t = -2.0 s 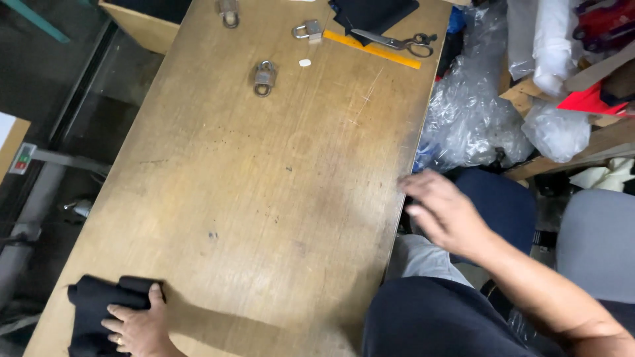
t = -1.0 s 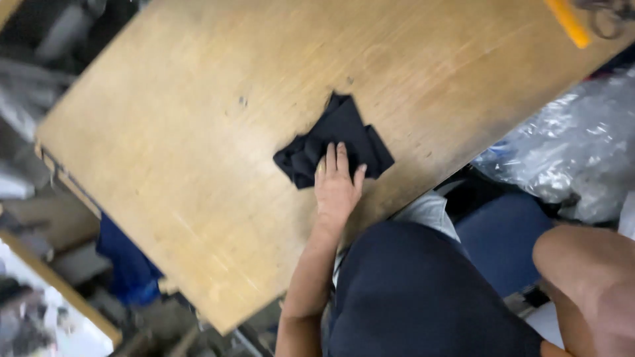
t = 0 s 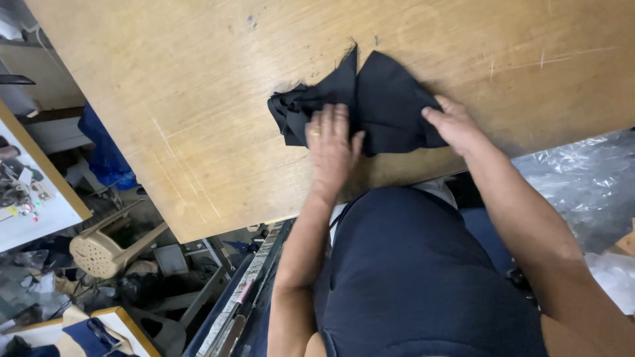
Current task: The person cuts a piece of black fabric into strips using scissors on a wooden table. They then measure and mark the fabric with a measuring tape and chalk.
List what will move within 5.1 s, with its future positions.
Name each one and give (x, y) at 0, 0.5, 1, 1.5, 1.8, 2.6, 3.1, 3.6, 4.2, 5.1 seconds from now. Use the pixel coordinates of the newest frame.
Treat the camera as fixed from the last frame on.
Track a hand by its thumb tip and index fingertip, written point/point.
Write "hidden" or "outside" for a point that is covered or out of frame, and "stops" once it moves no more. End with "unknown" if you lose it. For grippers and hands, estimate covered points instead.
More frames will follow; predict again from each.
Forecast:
long black fabric remnant: (352, 107) (334, 112) (333, 95) (360, 64) (373, 41) (382, 57) (364, 75) (377, 67) (406, 66) (312, 70)
left hand: (360, 137)/(346, 113) (297, 122)/(271, 103) (291, 102)/(269, 83) (326, 38)/(314, 16) (311, 64)/(284, 37) (320, 109)/(319, 103) (298, 132)/(295, 127) (317, 133)/(316, 129) (422, 112)/(436, 91) (357, 156)/(358, 137)
right hand: (421, 110)/(418, 104) (477, 72)/(488, 72) (541, 69)/(540, 58) (536, 122)/(541, 114) (613, 106)/(621, 93) (385, 146)/(378, 120) (444, 100)/(464, 71) (362, 157)/(368, 109) (397, 131)/(379, 152) (457, 177)/(465, 166)

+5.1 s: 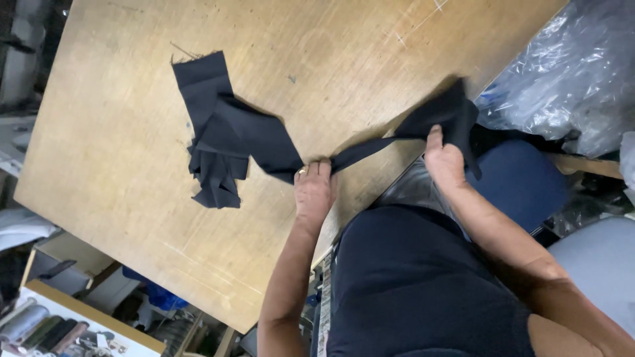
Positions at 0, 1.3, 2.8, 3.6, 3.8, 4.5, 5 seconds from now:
long black fabric remnant: (253, 134) (261, 150) (240, 151) stops
rounded black fabric panel: hidden hidden hidden hidden hidden (361, 78) (363, 93)
left hand: (336, 176)/(325, 161) (358, 119)/(334, 95) (363, 206)/(366, 197) (386, 180)/(389, 180) (392, 160)/(396, 156) (326, 242)/(318, 239) (345, 214)/(345, 209)
right hand: (438, 139)/(438, 125) outside (345, 147)/(338, 150) (344, 101)/(360, 76) (346, 101)/(362, 77) (368, 112)/(374, 69) (364, 108)/(373, 66)

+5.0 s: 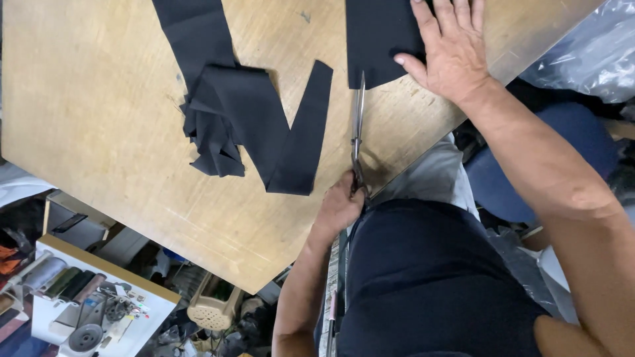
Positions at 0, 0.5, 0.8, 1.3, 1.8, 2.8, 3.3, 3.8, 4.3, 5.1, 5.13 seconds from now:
rounded black fabric panel: (387, 35) (387, 35) (387, 35) (387, 35) (387, 35) (387, 35) (387, 35) (387, 35) outside outside outside
narrow black fabric strip: hidden hidden hidden hidden hidden hidden hidden outside (269, 86) (292, 76) (292, 76)
left hand: (361, 190)/(360, 182) (361, 178)/(369, 173) (360, 174)/(368, 165) (362, 156)/(371, 148) (363, 135)/(371, 126) (372, 88)/(371, 87) (372, 66)/(370, 67) (361, 71)/(362, 69) (301, 168)/(304, 175) (336, 169)/(323, 159) (341, 167)/(328, 159)
right hand: (396, 57)/outside (393, 54)/outside (393, 56)/outside (390, 54)/outside (390, 55)/outside (391, 52)/outside (389, 53)/outside (391, 53)/outside (448, 30)/outside (393, 7)/outside (393, 7)/outside

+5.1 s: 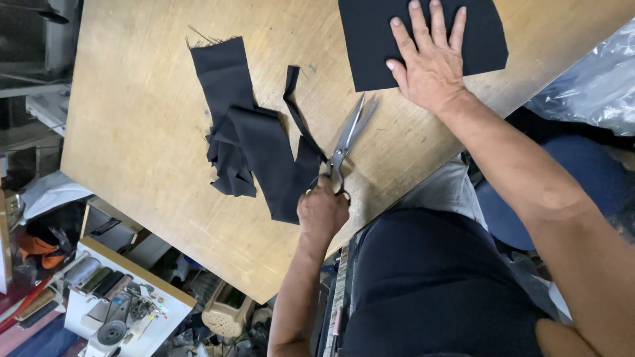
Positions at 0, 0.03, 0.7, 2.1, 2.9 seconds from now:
left hand: (338, 196)/(327, 186) (343, 194)/(332, 187) (364, 178)/(375, 164) (369, 153)/(376, 145) (363, 120)/(374, 117)

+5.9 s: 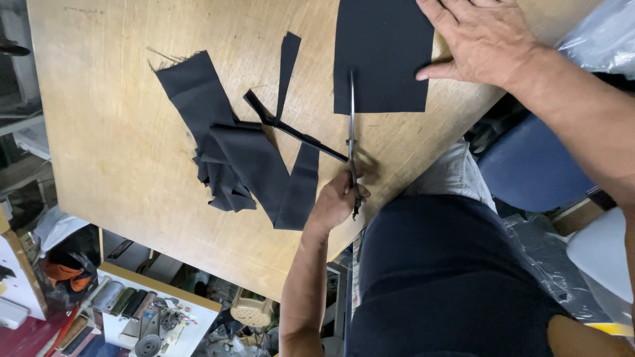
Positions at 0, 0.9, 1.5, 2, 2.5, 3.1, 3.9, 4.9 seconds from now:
rounded black fabric panel: (384, 52) (384, 52) (385, 44) (390, 39) (391, 43) (399, 39) (402, 36) (411, 30)
left hand: (354, 189)/(364, 177) (354, 165)/(368, 152) (355, 157)/(366, 150) (354, 146)/(366, 138) (339, 143)/(352, 136) (328, 138)/(336, 132) (289, 139)/(287, 144) (293, 106)/(307, 80)
right hand: (419, 83)/outside (424, 82)/outside (424, 84)/(412, 3) (407, 79)/outside (410, 84)/(393, 1) (422, 73)/outside (427, 70)/outside (431, 68)/outside

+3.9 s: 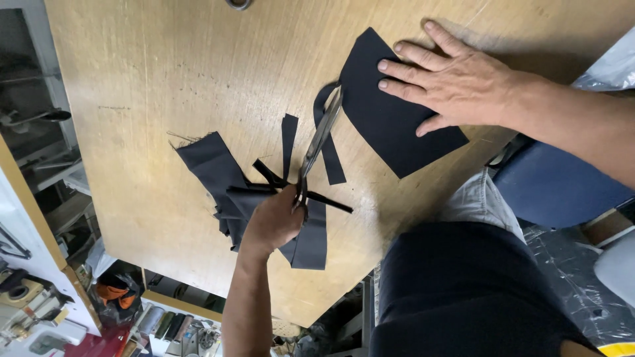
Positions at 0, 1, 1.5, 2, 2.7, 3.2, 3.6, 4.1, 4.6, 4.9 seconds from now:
rounded black fabric panel: (395, 107) (402, 106) (402, 106) (402, 106) (409, 113) (410, 141) (410, 141) (410, 141) (260, 114) (163, 68)
narrow black fabric strip: (310, 195) (310, 195) (310, 195) (310, 195) (310, 195) (296, 213) (313, 216) hidden hidden hidden
short tapered black fabric strip: (289, 139) (289, 139) (289, 139) (289, 139) (289, 139) (312, 151) (375, 180) hidden hidden hidden
curved black fabric strip: (320, 117) (320, 117) (320, 117) (320, 117) (320, 117) (347, 138) (388, 169) (421, 187) stops
left hand: (298, 207)/(297, 210) (299, 182)/(310, 149) (296, 173)/(297, 177) (304, 156)/(310, 105) (335, 231)/(345, 210) (348, 285)/(349, 263) (357, 268)/(354, 249) (362, 253)/(360, 237) (366, 238)/(364, 237) (372, 237)/(361, 231)
right hand: (421, 137)/(379, 79) (425, 135)/(382, 78) (422, 137)/(381, 78) (421, 136)/(381, 77) (364, 115)/(346, 56) (318, 187)/(301, 166) (357, 210)/(361, 205) (493, 209)/(496, 194) (323, 147)/(303, 123) (222, 68)/(202, 43)

